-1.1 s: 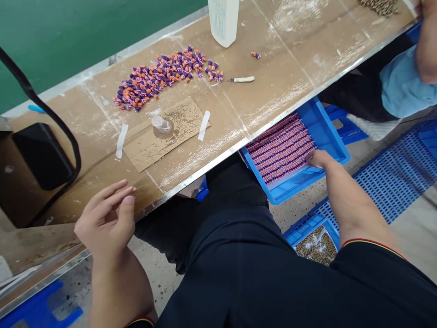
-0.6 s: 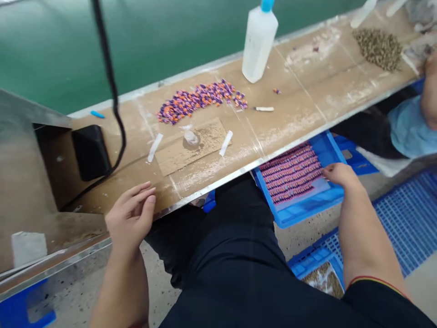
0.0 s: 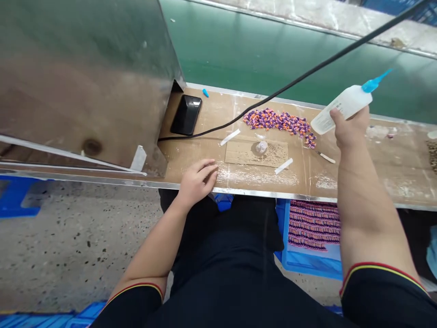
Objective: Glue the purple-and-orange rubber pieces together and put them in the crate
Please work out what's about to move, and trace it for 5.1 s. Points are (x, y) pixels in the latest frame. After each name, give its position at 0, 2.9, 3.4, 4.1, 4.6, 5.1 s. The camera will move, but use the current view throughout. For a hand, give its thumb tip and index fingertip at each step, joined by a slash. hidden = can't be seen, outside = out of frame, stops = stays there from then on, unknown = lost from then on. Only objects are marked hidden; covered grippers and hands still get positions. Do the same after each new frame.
white glue bottle with blue nozzle: (345, 106) (350, 120) stops
purple-and-orange rubber piece: hidden hidden (269, 141) (275, 134) (270, 129) (272, 129)
small pink rubber piece: hidden hidden hidden (251, 141) (261, 129) (261, 129)
right hand: (331, 110)/(345, 98) (292, 131)/(291, 131) (270, 139)/(269, 141) (275, 130)/(272, 132) (269, 131)/(266, 130) (274, 126)/(270, 129)

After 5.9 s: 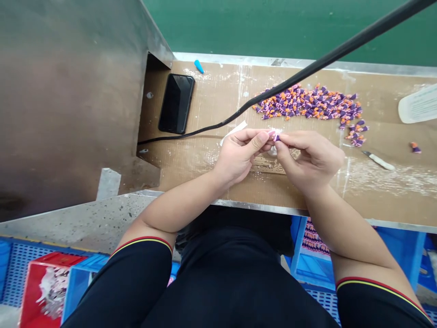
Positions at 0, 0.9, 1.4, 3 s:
purple-and-orange rubber piece: (276, 138) (275, 140) (313, 135) hidden
left hand: (273, 130)/(270, 136) (281, 142)/(276, 142) (266, 138)/(262, 128) (264, 128)/(269, 139)
right hand: (274, 141)/(272, 143) (270, 147)/(273, 144) (305, 137)/(306, 137) (344, 245)/(353, 246)

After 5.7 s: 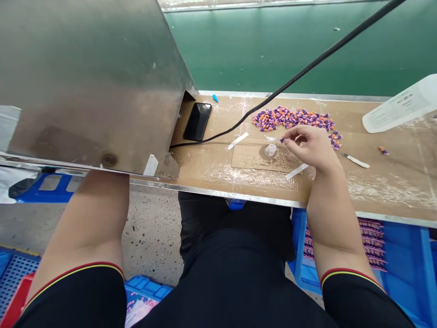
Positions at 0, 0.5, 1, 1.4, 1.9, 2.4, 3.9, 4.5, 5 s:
purple-and-orange rubber piece: (282, 140) (273, 147) (288, 129) (287, 129) (268, 134) (262, 137) stops
right hand: (284, 141)/(281, 143) (277, 147)/(271, 149) (289, 132)/(283, 131) (287, 130)/(287, 130) (270, 134)/(266, 134) (260, 140)/(259, 138) (260, 143)/(259, 143) (259, 144)/(259, 141) (261, 141)/(262, 142)

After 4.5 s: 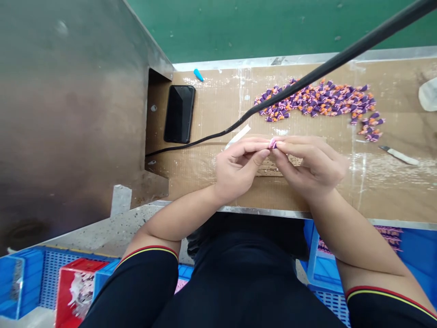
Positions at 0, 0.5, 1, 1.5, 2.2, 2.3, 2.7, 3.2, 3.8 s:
purple-and-orange rubber piece: (273, 145) (274, 143) (275, 144) (340, 177) (356, 194) (377, 200) hidden hidden hidden
left hand: (280, 152)/(274, 149) (275, 163)/(281, 141) (271, 165)/(281, 140) (273, 157)/(275, 134) (269, 143)/(265, 126) (269, 143)/(265, 126) (267, 145)/(266, 130) (267, 142)/(264, 131) (266, 145)/(265, 133)
right hand: (270, 153)/(271, 151) (273, 148)/(274, 149) (273, 147)/(272, 148) (336, 178)/(333, 177) (356, 197)/(355, 193) (369, 202)/(368, 196) (376, 256)/(376, 257) stops

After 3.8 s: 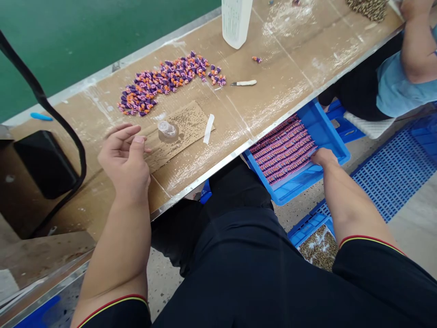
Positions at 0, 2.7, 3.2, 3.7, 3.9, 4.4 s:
purple-and-orange rubber piece: hidden hidden (150, 84) (142, 91) (144, 100) (155, 129)
right hand: (310, 160)/(312, 158) (163, 95)/(162, 96) (149, 88)/(146, 90) (139, 94)/(137, 95) (145, 101)/(143, 104) (156, 127)/(158, 134)

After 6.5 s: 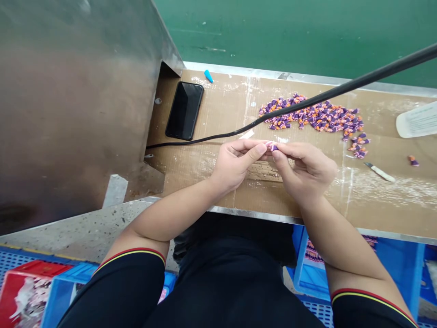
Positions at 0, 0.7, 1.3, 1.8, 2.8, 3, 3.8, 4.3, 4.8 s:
purple-and-orange rubber piece: (274, 148) (276, 149) (277, 149) (344, 183) (372, 255) (323, 226) (287, 194) stops
small pink rubber piece: (270, 146) (274, 148) (275, 148) (340, 182) (370, 252) (323, 224) (286, 192) stops
left hand: (271, 144)/(270, 147) (272, 159)/(280, 151) (272, 161)/(279, 149) (271, 161)/(273, 140) (289, 196)/(292, 190) (293, 219)/(300, 219) (285, 198)/(285, 194) (284, 199)/(284, 196) (286, 201)/(279, 193)
right hand: (271, 152)/(270, 149) (271, 157)/(273, 152) (272, 154)/(272, 150) (341, 183)/(335, 183) (385, 261)/(374, 253) (326, 229)/(316, 217) (286, 196)/(283, 194) (289, 199)/(281, 193) (285, 198)/(281, 193)

